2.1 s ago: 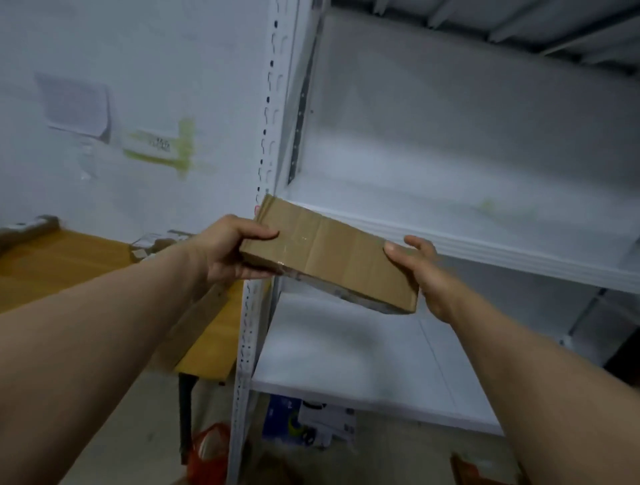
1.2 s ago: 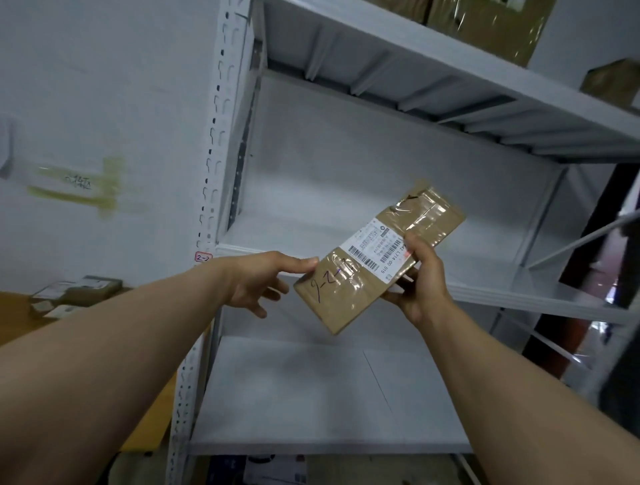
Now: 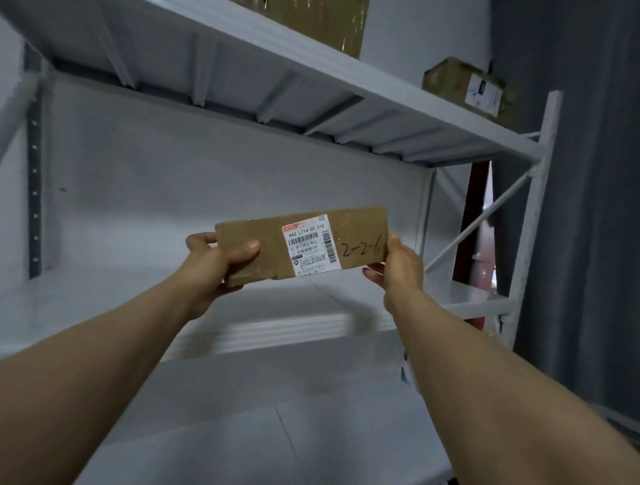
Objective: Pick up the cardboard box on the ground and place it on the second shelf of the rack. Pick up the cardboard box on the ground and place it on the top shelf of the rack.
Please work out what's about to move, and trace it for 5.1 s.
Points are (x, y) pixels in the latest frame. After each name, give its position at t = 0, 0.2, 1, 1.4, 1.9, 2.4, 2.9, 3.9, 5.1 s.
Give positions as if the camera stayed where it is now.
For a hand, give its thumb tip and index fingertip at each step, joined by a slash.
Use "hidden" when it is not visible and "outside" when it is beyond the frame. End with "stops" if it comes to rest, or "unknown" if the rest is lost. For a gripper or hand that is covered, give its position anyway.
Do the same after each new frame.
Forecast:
long narrow cardboard box: (303, 246) (363, 243) (450, 272) (468, 272) (470, 273) (465, 255) stops
left hand: (256, 243)/(227, 238) (317, 254)/(290, 236) (421, 290)/(412, 264) (454, 289)/(435, 269) (445, 286)/(432, 267) (354, 280)/(350, 290) (83, 433)/(77, 453) outside outside
right hand: (395, 237)/(378, 245) (403, 249)/(398, 250) (438, 283)/(447, 278) (459, 291)/(465, 281) (455, 288)/(456, 282) (382, 276)/(378, 291) (148, 425)/(147, 438) outside outside

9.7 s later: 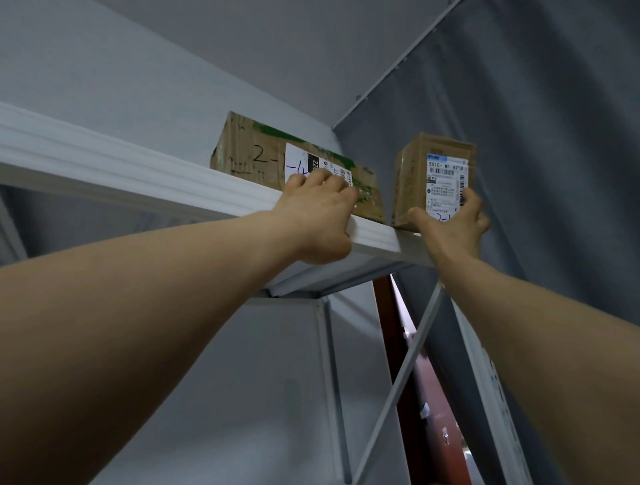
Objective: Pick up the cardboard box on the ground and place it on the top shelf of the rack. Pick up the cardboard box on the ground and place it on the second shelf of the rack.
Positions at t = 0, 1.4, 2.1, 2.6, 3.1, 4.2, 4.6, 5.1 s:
small box with blue-and-white label: (436, 185) (383, 194) (360, 168) hidden hidden hidden hidden hidden
cardboard box with green tape: (297, 168) (285, 164) (246, 145) stops
left hand: (344, 231)/(354, 191) (344, 245)/(354, 210) (24, 223)/(93, 213) unknown
right hand: (413, 212)/(464, 189) (388, 208)/(392, 216) (235, 188)/(228, 220) unknown

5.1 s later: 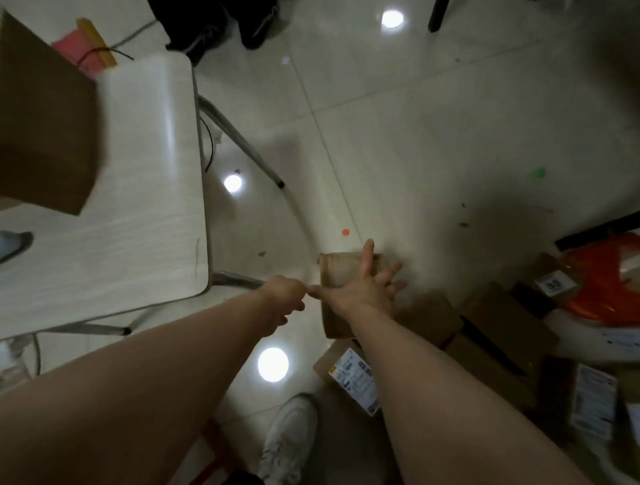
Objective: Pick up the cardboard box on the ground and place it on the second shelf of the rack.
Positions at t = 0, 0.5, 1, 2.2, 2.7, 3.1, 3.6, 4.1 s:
box wrapped in yellowish tape: (346, 285) (378, 289) hidden hidden hidden hidden hidden hidden
left hand: (301, 289)/(305, 297) (305, 298)/(303, 310) unknown
right hand: (305, 289)/(373, 240) (388, 272)/(449, 243) unknown

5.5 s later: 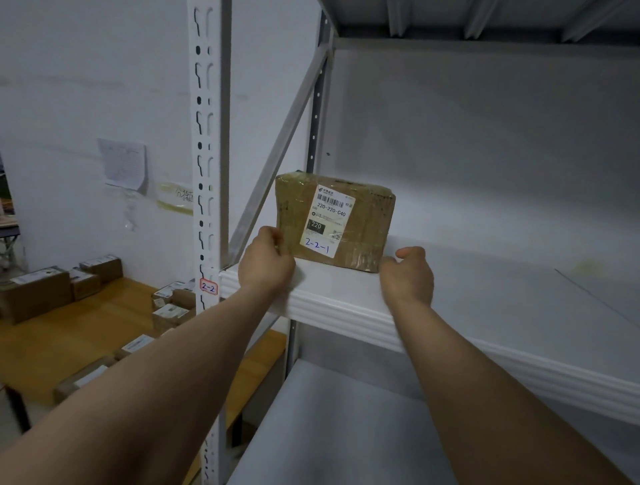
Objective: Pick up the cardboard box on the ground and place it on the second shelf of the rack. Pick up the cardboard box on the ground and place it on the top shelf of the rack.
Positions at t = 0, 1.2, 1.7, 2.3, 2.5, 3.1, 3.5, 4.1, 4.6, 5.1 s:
cardboard box with purple lettering: hidden outside outside outside outside outside outside outside (67, 429) outside
left hand: (283, 247)/(281, 235) outside outside outside outside outside outside outside (3, 430)/(66, 409) outside/(93, 398)
right hand: (391, 257)/(398, 254) outside outside outside outside outside outside (4, 431)/(37, 449) (131, 407)/(147, 416) outside

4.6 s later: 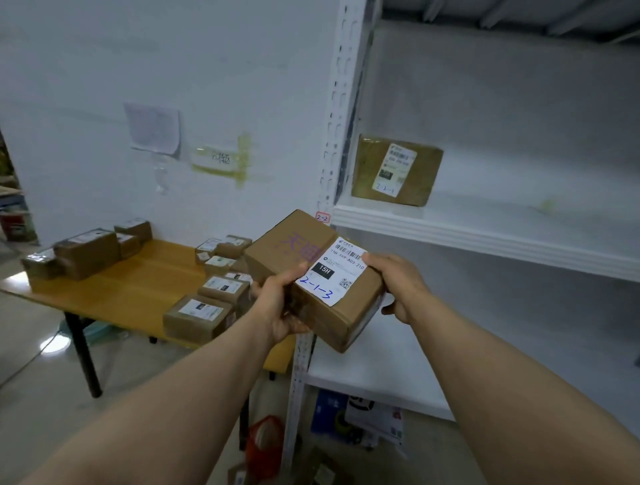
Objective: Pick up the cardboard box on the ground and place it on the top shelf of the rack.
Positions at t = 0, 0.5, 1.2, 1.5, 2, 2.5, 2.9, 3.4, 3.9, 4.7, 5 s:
cardboard box with purple lettering: (315, 278) (418, 284) (531, 226) (600, 123) outside outside outside outside outside outside outside
left hand: (311, 267)/(294, 277) (343, 221)/(370, 242) (481, 232)/(453, 186) (533, 132)/(498, 112) outside outside outside outside outside outside outside
right hand: (363, 257)/(365, 264) (470, 264)/(455, 287) (618, 190)/(581, 196) outside outside outside outside outside outside outside outside

